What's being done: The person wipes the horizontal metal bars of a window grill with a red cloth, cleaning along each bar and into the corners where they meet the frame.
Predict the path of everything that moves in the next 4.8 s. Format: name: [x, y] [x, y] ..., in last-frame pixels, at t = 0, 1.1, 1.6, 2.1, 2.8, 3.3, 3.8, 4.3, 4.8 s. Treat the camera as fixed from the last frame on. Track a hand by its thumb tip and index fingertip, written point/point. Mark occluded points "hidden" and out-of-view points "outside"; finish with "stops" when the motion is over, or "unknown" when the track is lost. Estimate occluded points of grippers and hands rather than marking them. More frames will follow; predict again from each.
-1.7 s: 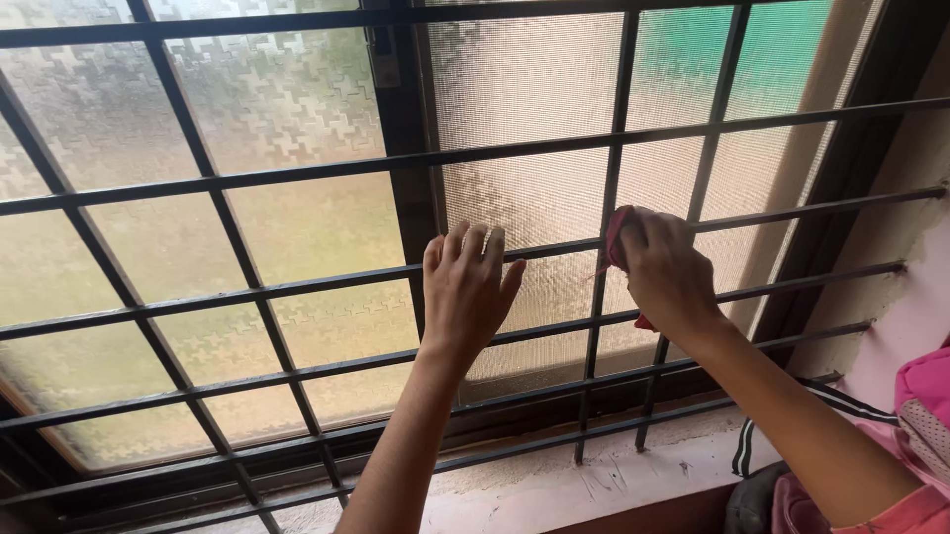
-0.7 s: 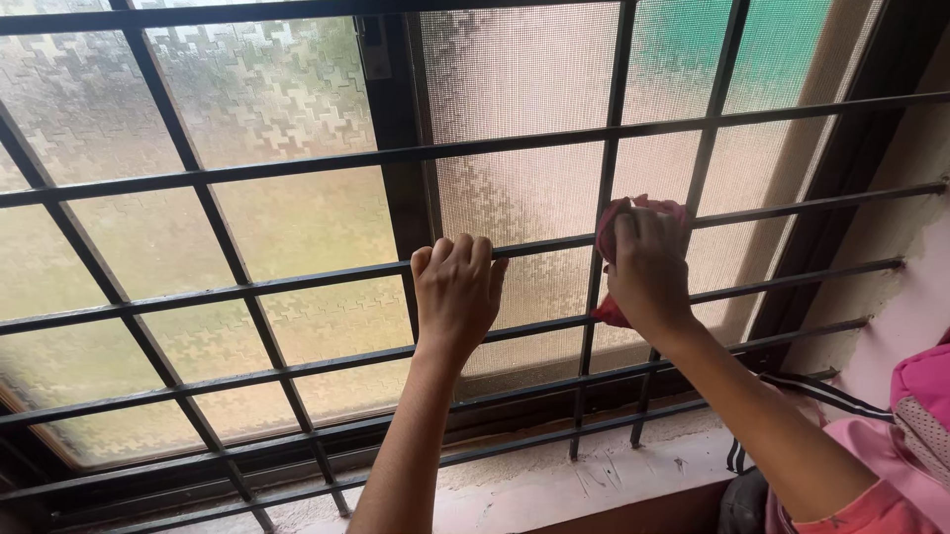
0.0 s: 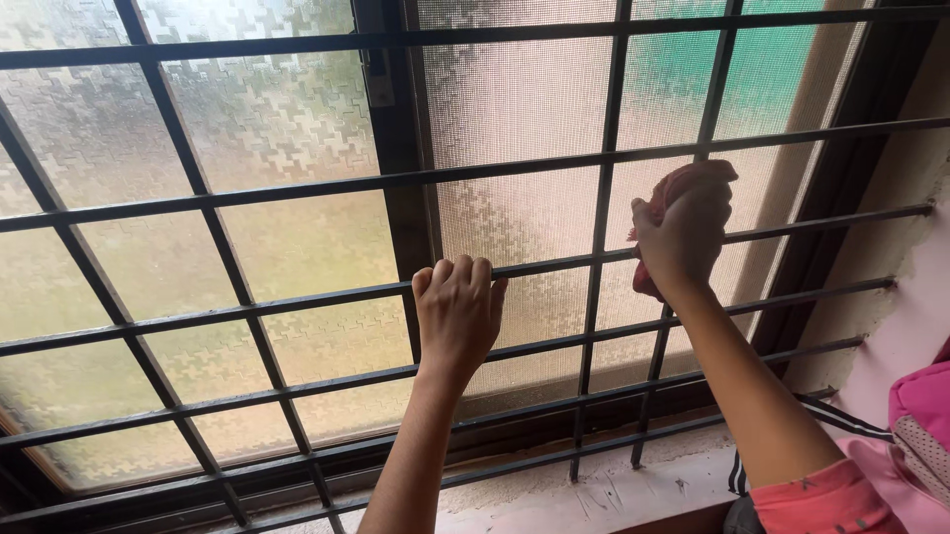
red cloth: [675, 200] [673, 247] [681, 250] [682, 241] [673, 247] [673, 251] [675, 244] [613, 276] [577, 324]
right hand: [639, 206]/[678, 198] [681, 211]/[695, 218] [683, 201]/[704, 210] [687, 192]/[704, 201] [673, 211]/[695, 219] [675, 219]/[694, 231] [684, 227]/[699, 217] [571, 295]/[578, 290] [573, 375]/[554, 331]

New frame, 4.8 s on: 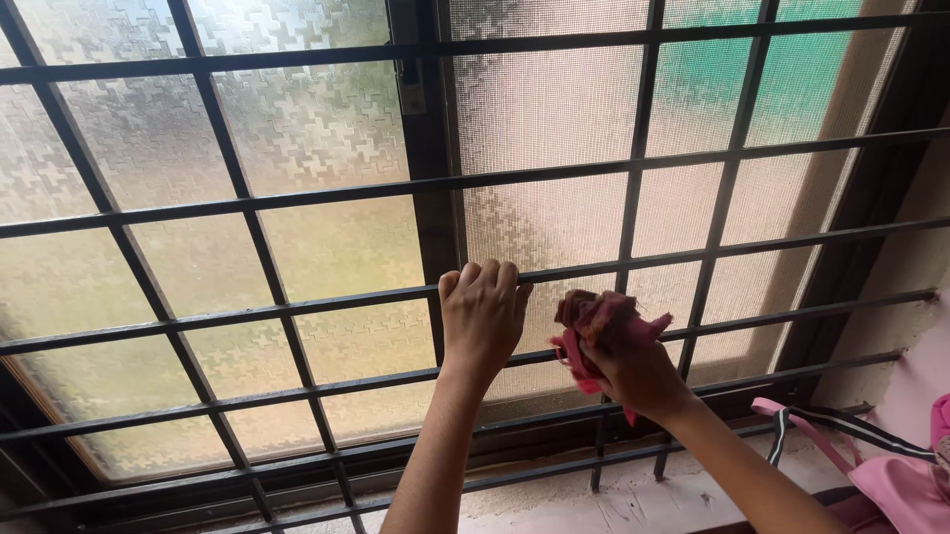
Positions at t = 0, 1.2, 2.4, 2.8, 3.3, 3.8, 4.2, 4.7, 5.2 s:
red cloth: [600, 326] [584, 320] [477, 343] [636, 348] [589, 392] [596, 377] [599, 368] [590, 392] [593, 386]
left hand: [527, 286]/[506, 294] [402, 357]/[388, 332] [294, 395]/[284, 385] [323, 385]/[283, 367] [457, 400]/[444, 354] [468, 376]/[458, 345] [473, 373]/[464, 347] [471, 358]/[466, 352] [470, 357]/[464, 359]
right hand: [595, 376]/[577, 332] [566, 353]/[555, 326] [464, 394]/[450, 348] [601, 376]/[613, 343] [545, 396]/[563, 368] [595, 375]/[615, 358] [592, 363]/[617, 354] [600, 359]/[615, 366] [597, 371]/[617, 379]

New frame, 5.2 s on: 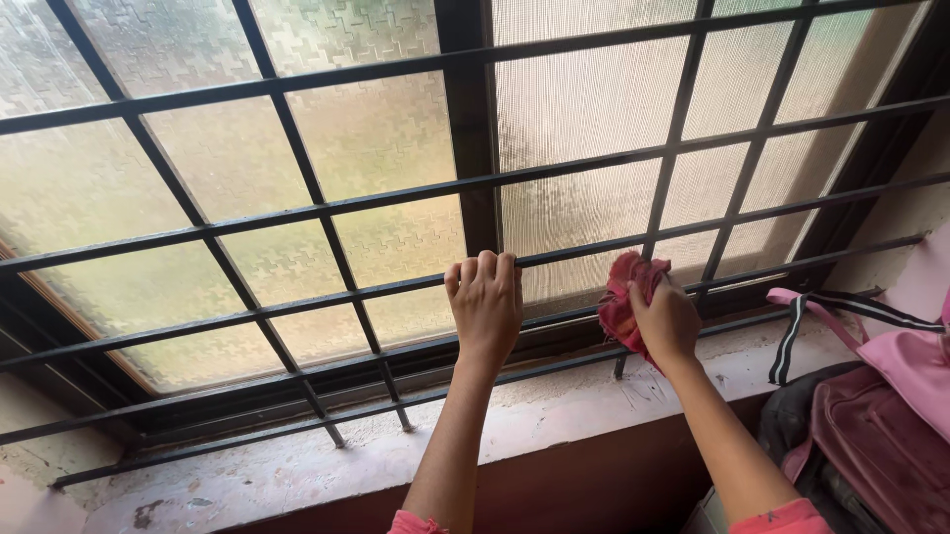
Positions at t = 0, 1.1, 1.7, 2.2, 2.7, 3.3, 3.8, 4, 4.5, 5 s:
red cloth: [626, 297] [633, 305] [628, 305] [573, 318] [449, 360] [586, 319] [479, 347] [563, 331] [454, 356] [597, 324]
left hand: [516, 270]/[509, 273] [514, 273]/[507, 275] [514, 273]/[506, 274] [493, 277]/[492, 259] [454, 285]/[456, 267] [447, 286]/[450, 276] stops
right hand: [632, 282]/[650, 289] [634, 261]/[639, 261] [621, 326]/[650, 288] [583, 331]/[597, 309] [449, 358]/[463, 339] [589, 331]/[603, 315] [491, 348]/[504, 335] [571, 338]/[587, 318] [463, 361]/[476, 337] [602, 324]/[616, 308]

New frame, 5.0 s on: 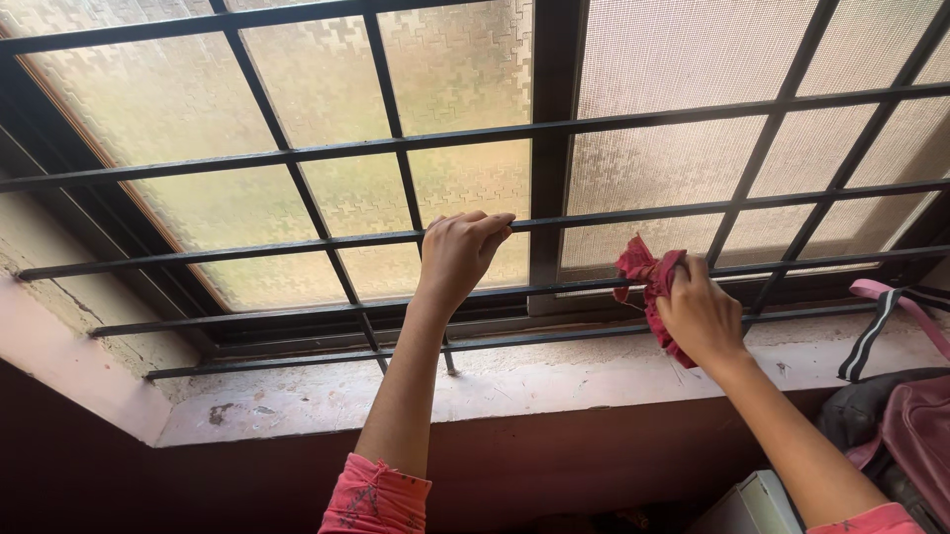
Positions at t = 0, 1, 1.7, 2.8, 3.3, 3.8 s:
red cloth: [656, 291] [638, 298] [670, 289] [683, 293] [713, 291] [714, 303]
left hand: [511, 229]/[512, 223] [511, 231]/[511, 223] [511, 230]/[512, 224] [538, 223]/[526, 217] [657, 229]/[649, 210] [651, 225]/[651, 209]
right hand: [662, 291]/[680, 277] [642, 291]/[663, 292] [682, 296]/[696, 283] [700, 296]/[725, 263] [738, 281]/[747, 258] [739, 294]/[740, 275]

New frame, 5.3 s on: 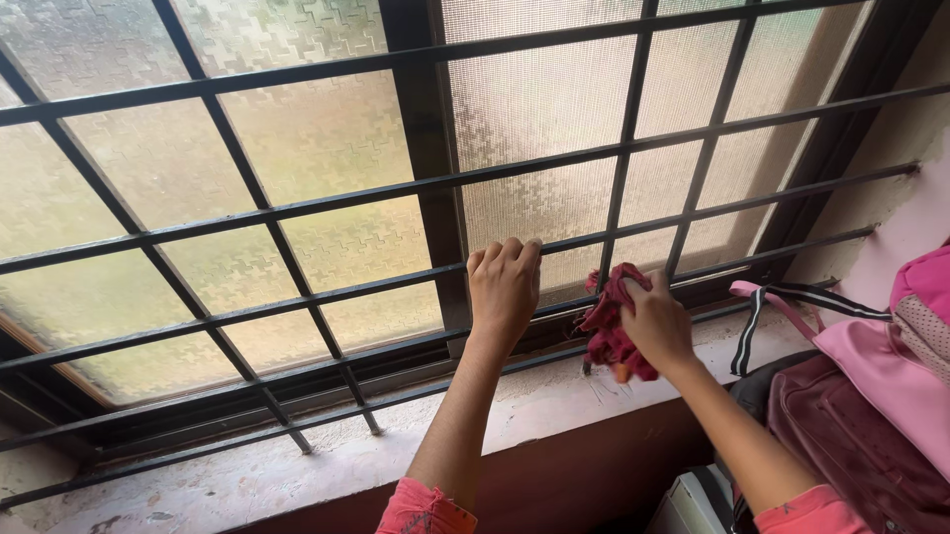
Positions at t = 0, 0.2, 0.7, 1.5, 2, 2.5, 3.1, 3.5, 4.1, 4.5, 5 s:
red cloth: [613, 319] [651, 304] [625, 250] [643, 262] [624, 263] [620, 264] [622, 261] [662, 273] [668, 273] [665, 273] [660, 279]
right hand: [626, 304]/[625, 285] [668, 295]/[672, 272] [635, 244]/[641, 215] [662, 237]/[669, 215] [639, 242]/[645, 227] [630, 246]/[637, 224] [632, 247]/[639, 224] [675, 249]/[698, 235] [675, 239]/[691, 241] [674, 240]/[701, 244] [672, 246]/[687, 246]

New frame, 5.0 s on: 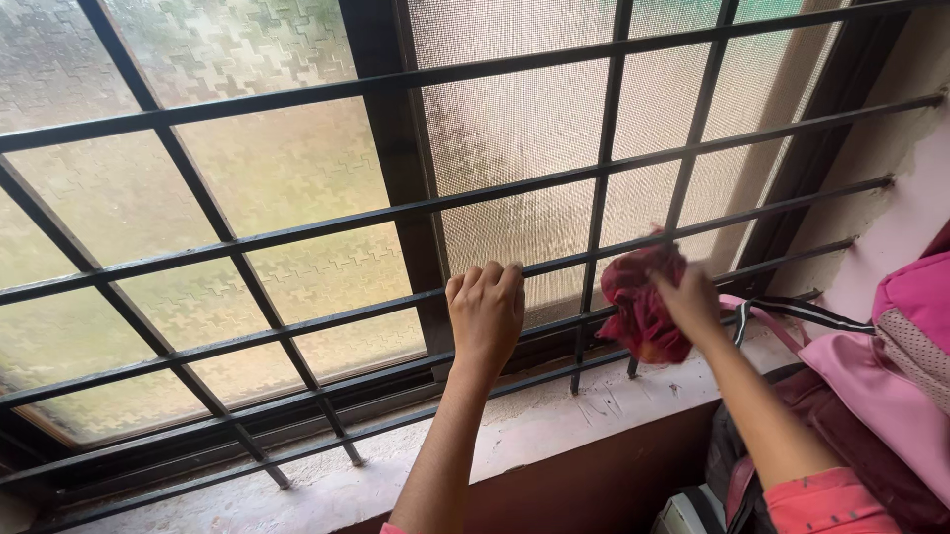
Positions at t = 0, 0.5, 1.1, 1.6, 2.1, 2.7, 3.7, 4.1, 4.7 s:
red cloth: [643, 300] [644, 309] [646, 306] [652, 294] [669, 292] [691, 260] [763, 236] [764, 236] [659, 257]
left hand: [515, 279]/[515, 273] [515, 279]/[515, 273] [515, 280]/[516, 273] [516, 279]/[516, 273] [514, 281]/[515, 274] [598, 255]/[597, 226] [598, 264]/[577, 261] [596, 260]/[593, 245] [570, 248]/[564, 252]
right hand: [653, 267]/[668, 267] [646, 281]/[663, 278] [652, 270]/[657, 261] [656, 260]/[665, 257] [690, 265]/[706, 240] [708, 235]/[713, 210] [786, 227]/[795, 205] [785, 223]/[796, 211] [674, 247]/[683, 232]

